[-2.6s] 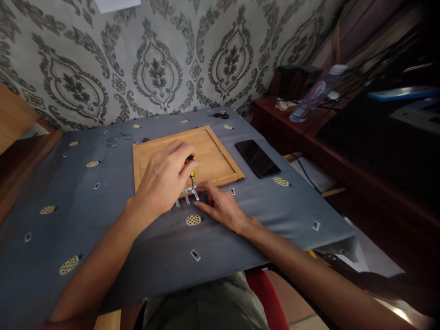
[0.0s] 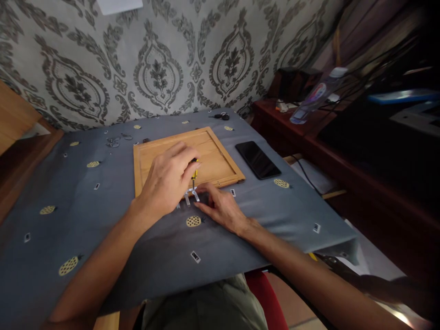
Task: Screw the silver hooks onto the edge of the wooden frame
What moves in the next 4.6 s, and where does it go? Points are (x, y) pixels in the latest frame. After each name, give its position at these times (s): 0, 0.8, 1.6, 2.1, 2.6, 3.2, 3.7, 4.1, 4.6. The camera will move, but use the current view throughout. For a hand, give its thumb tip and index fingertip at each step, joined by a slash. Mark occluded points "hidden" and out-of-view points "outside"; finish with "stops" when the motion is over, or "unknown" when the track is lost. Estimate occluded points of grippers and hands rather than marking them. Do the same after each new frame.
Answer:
yellow and black screwdriver: (195, 173) (195, 173) (195, 173) (194, 174) (193, 174) (182, 161) (188, 169) (190, 172) (194, 173)
left hand: (196, 161)/(200, 163) (195, 162)/(199, 163) (196, 163)/(198, 164) (197, 161)/(200, 163) (197, 161)/(199, 166) (181, 145)/(183, 148) (190, 157)/(193, 157) (192, 159)/(196, 161) (196, 162)/(198, 164)

